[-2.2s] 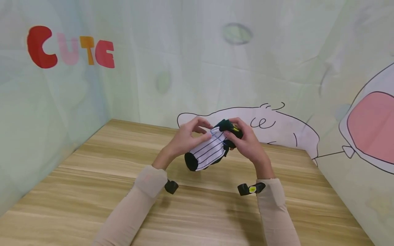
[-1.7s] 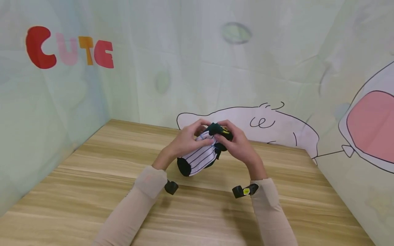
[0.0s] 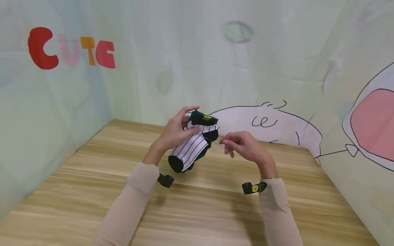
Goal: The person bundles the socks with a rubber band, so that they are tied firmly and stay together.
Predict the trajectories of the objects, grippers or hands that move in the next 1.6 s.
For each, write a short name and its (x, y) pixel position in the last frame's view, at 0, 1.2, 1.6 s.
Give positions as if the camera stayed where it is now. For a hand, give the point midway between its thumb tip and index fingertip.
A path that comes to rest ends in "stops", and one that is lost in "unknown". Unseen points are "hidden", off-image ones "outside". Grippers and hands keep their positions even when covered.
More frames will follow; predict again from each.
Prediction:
thin blue rubber band: (216, 143) (222, 150) (222, 139)
right hand: (214, 145) (217, 162) (228, 152)

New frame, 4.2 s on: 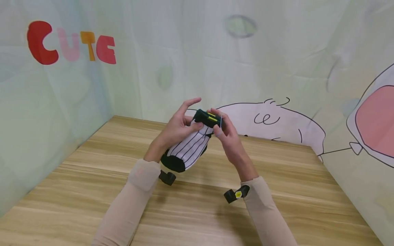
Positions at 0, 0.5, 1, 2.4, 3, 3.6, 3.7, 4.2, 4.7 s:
bundle of striped and dark green socks: (193, 142) (193, 147) (192, 150) (194, 154) (192, 149) (194, 149) (194, 150) (198, 147) (201, 150)
thin blue rubber band: (221, 123) (214, 125) (209, 129) (208, 138) (203, 137) (205, 140) (205, 140) (209, 140) (212, 142)
left hand: (195, 112) (201, 120) (206, 128) (207, 137) (200, 127) (198, 129) (197, 128) (196, 128) (204, 136)
right hand: (205, 117) (198, 124) (195, 130) (198, 138) (198, 138) (202, 141) (203, 141) (209, 137) (208, 137)

